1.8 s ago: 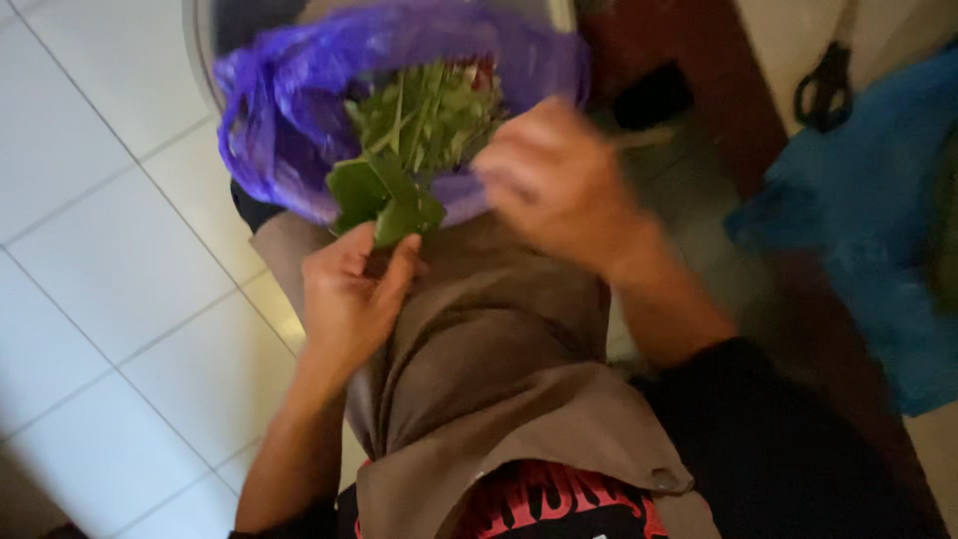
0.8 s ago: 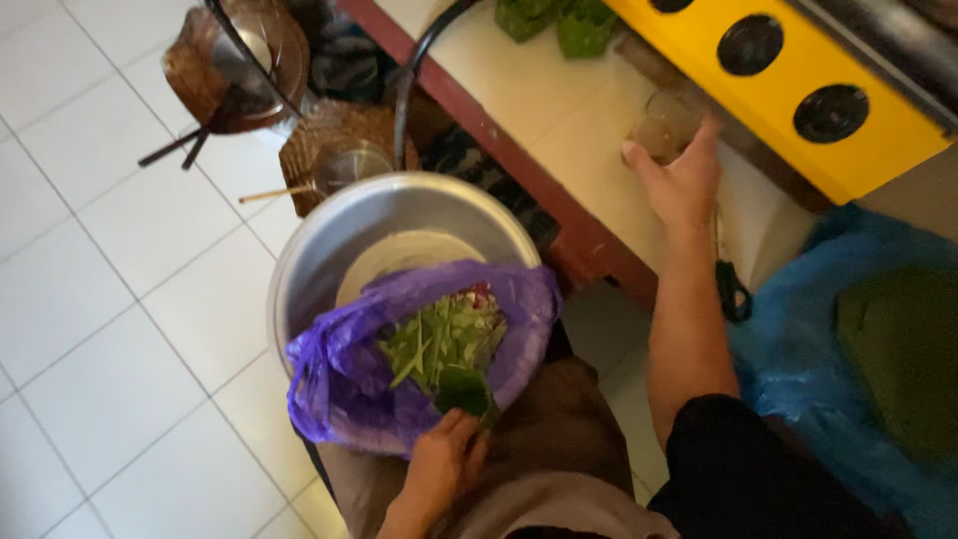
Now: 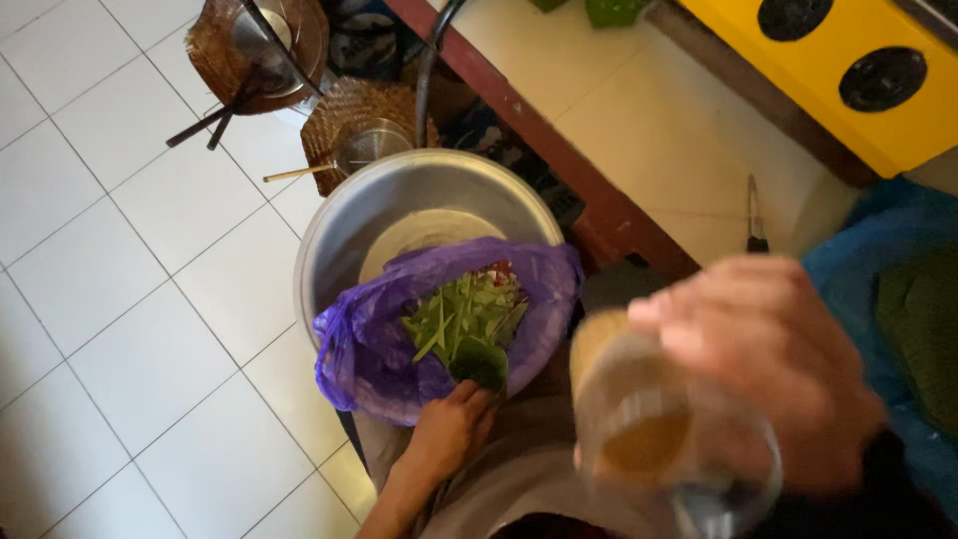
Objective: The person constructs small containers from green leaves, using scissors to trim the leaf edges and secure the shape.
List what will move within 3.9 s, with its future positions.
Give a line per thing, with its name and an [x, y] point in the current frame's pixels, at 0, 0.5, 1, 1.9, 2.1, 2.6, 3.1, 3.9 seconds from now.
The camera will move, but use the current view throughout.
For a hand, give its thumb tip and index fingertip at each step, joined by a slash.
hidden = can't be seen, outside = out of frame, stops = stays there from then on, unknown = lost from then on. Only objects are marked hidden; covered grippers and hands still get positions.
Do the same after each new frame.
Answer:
green leaf cup: [479, 367] [479, 370] [477, 369] [466, 317] [461, 309] [480, 292] [463, 323] [427, 349]
drinking glass with brown drink: [666, 427] [652, 488] [714, 493] [730, 79] [705, 76] [680, 93] stops
left hand: [489, 418]/[491, 404] [489, 418]/[486, 409] [487, 412]/[482, 405] [476, 378]/[481, 351] [468, 367]/[471, 336] [469, 355]/[475, 325] [376, 302]/[428, 246] [346, 308]/[419, 279]
right hand: [596, 442]/[684, 331] [716, 531]/[718, 497] [743, 530]/[772, 498] [714, 86]/[752, 58] [719, 85]/[750, 41] [581, 252]/[581, 209] [483, 292]/[476, 269] [444, 429]/[411, 362]

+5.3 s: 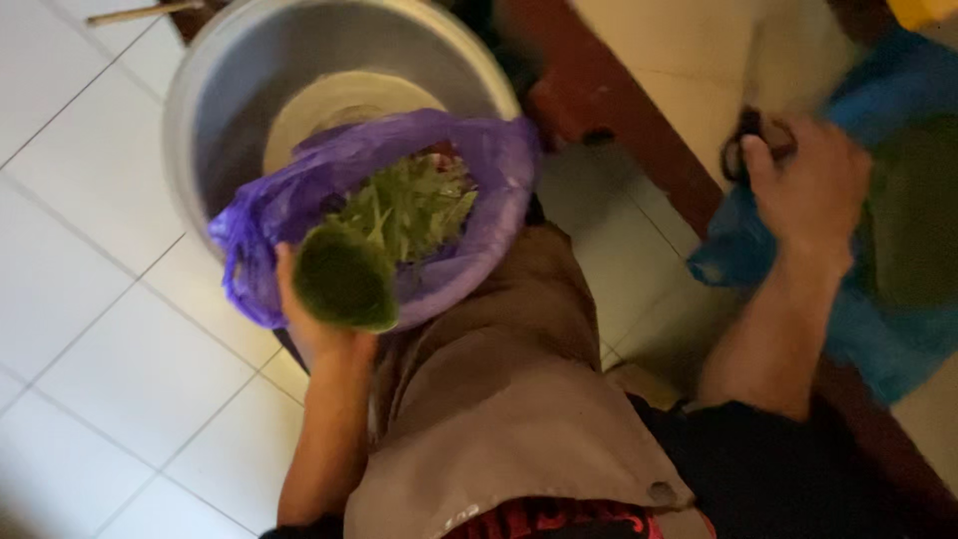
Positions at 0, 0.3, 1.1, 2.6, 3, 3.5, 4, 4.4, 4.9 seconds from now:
green leaf cup: [344, 279] [355, 264] [354, 236] [356, 260] [360, 262] [378, 261] [368, 258] stops
black-handled scissors: [751, 120] [744, 116] [675, 173] [387, 295] [399, 291] [407, 279] [411, 267] stops
left hand: [276, 251]/[323, 232] [288, 255]/[338, 225] [265, 242]/[310, 197] [263, 270]/[306, 216] [268, 268]/[312, 217] [296, 258]/[341, 220] [295, 285]/[318, 220] [290, 289]/[319, 237] [285, 283]/[322, 234]
right hand: [760, 145]/[784, 133] [738, 158]/[768, 141] [675, 183]/[693, 164] [470, 296]/[469, 260] [480, 293]/[480, 251] [482, 284]/[481, 237] [485, 275]/[486, 230] [484, 283]/[476, 231] [486, 277]/[474, 229]

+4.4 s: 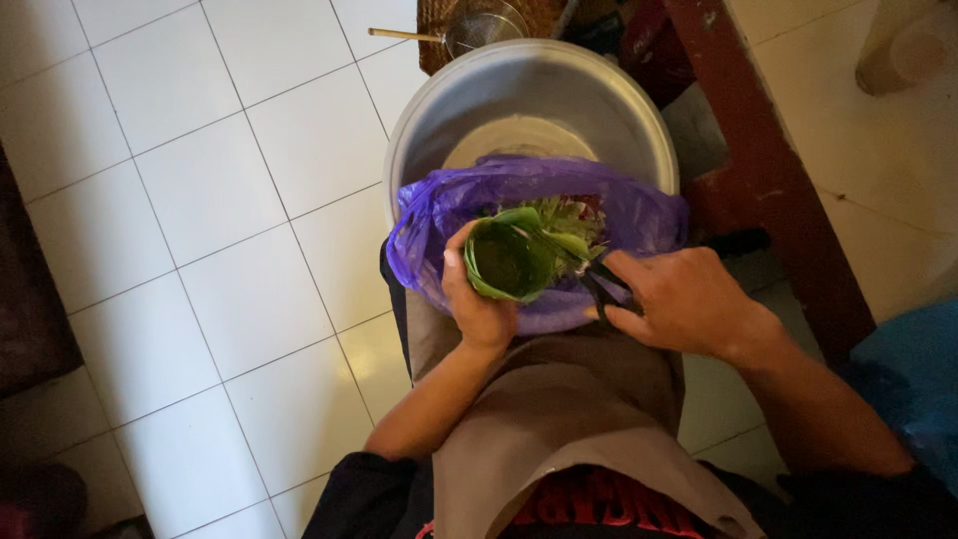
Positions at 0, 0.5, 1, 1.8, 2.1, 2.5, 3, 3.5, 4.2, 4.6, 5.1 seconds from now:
green leaf cup: [509, 258] [509, 260] [509, 263] [513, 240] [506, 236] [504, 239] [506, 241] [503, 243] [514, 252] [490, 237] [498, 243]
left hand: [446, 254]/[482, 224] [443, 249]/[485, 223] [451, 240]/[493, 226] [457, 224]/[513, 204] [492, 279]/[450, 213] [474, 279]/[464, 218] [465, 270]/[469, 227] [447, 253]/[475, 224] [459, 233]/[513, 227] [462, 268]/[469, 220] [458, 264]/[483, 226]
right hand: [604, 314]/[615, 268] [606, 310]/[613, 266] [610, 307]/[611, 260] [606, 290]/[616, 253] [588, 298]/[603, 257] [589, 299]/[603, 259] [591, 302]/[607, 265] [587, 296]/[604, 261] [594, 295]/[609, 258] stops

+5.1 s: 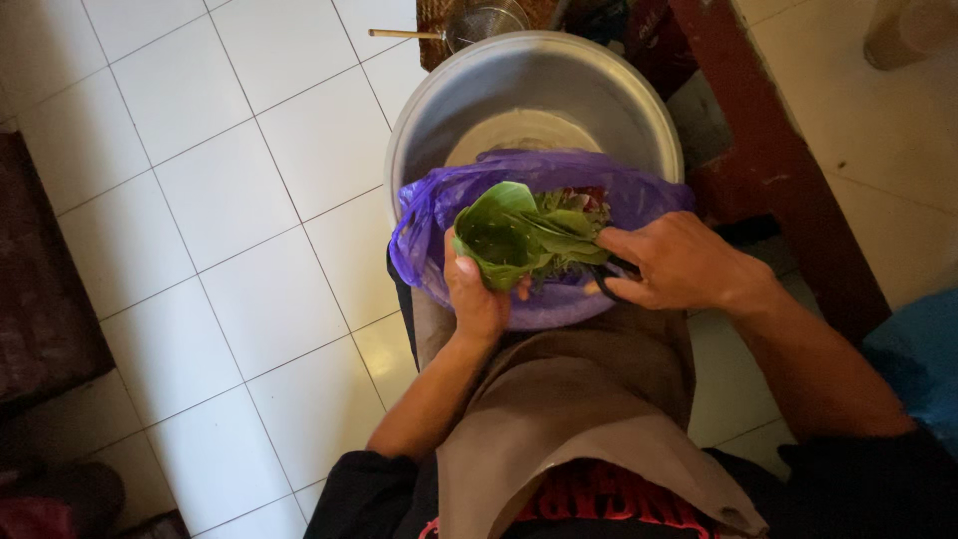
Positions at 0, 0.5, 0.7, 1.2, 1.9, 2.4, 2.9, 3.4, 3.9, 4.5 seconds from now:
green leaf cup: [498, 237] [512, 243] [511, 242] [511, 239] [509, 244] [517, 255] [513, 268] [515, 272] [518, 241] [545, 258]
black-handled scissors: [587, 258] [589, 255] [593, 253] [592, 252] [589, 253] [591, 258] [595, 267] [603, 252] [617, 224] [582, 210]
left hand: [457, 259]/[483, 220] [464, 248]/[505, 216] [460, 243]/[505, 216] [475, 259]/[479, 204] [490, 260]/[497, 215] [484, 254]/[518, 226] [475, 251]/[529, 238] [475, 255]/[533, 237] [505, 269]/[508, 192] [498, 237]/[530, 192]
right hand: [600, 291]/[612, 254] [603, 285]/[615, 249] [604, 285]/[613, 248] [598, 282]/[612, 250] [601, 286]/[619, 252] [604, 290]/[607, 244] [609, 289]/[612, 251] [610, 282]/[616, 249] [593, 255]/[596, 236] [570, 240]/[584, 202]

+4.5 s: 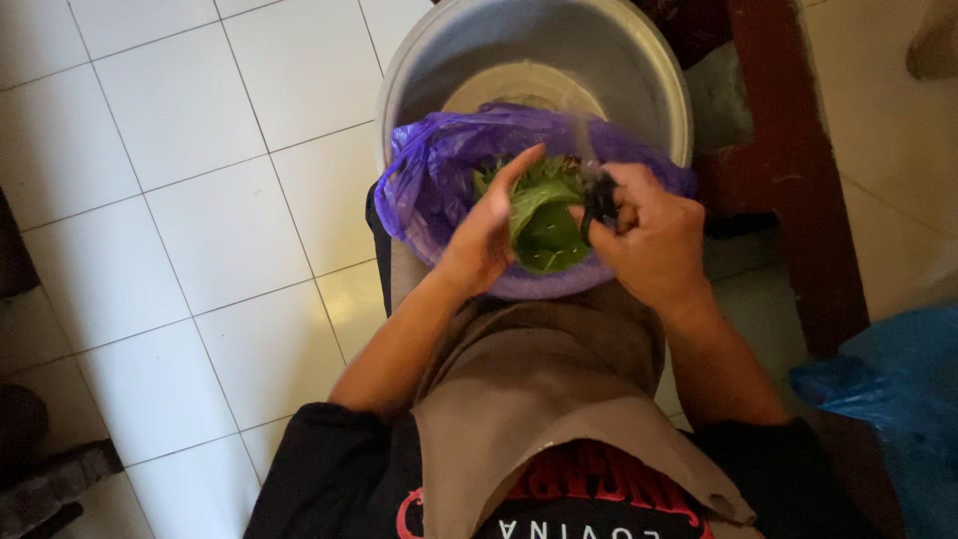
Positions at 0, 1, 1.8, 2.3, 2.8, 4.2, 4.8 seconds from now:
green leaf cup: [548, 226] [518, 186] [492, 183] [492, 201] [488, 211] [491, 216] [502, 209]
black-handled scissors: [594, 180] [601, 257] [558, 254] [555, 258] [554, 249] [560, 254] [573, 255]
left hand: [505, 197]/[538, 153] [480, 194]/[499, 144] [530, 232]/[467, 137] [541, 251]/[458, 148] [544, 250]/[451, 161] [542, 260]/[450, 169] [516, 254]/[485, 153]
right hand: [577, 211]/[598, 171] [580, 293]/[585, 258] [539, 302]/[577, 240] [537, 307]/[573, 248] [539, 303]/[580, 247] [552, 299]/[580, 256] [558, 300]/[587, 271]

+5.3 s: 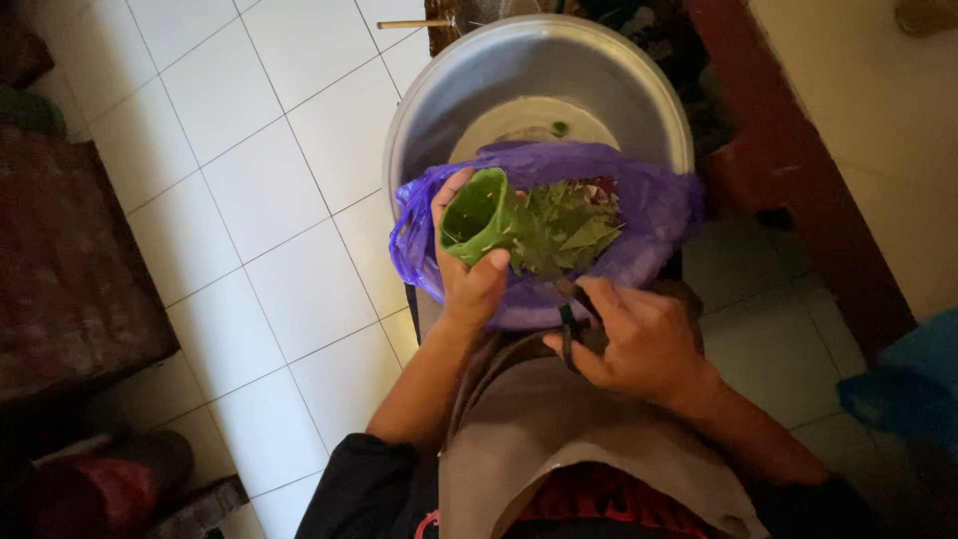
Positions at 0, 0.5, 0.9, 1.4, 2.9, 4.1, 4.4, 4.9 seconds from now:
green leaf cup: [477, 217] [485, 225] [484, 244] [486, 255] [483, 201] [485, 230] [481, 241] [479, 249]
black-handled scissors: [564, 292] [559, 289] [554, 288] [550, 289] [577, 268] [552, 282] stops
left hand: [502, 253]/[465, 173] [507, 267]/[448, 182] [524, 278]/[449, 201] [532, 289]/[446, 218] [455, 232]/[457, 169] [524, 263]/[468, 190] [531, 275]/[459, 202] [536, 288]/[449, 215]
right hand: [551, 337]/[581, 283] [546, 335]/[578, 276] [546, 335]/[574, 284] [542, 332]/[570, 284] [563, 318]/[593, 276] [543, 326]/[575, 273] stops

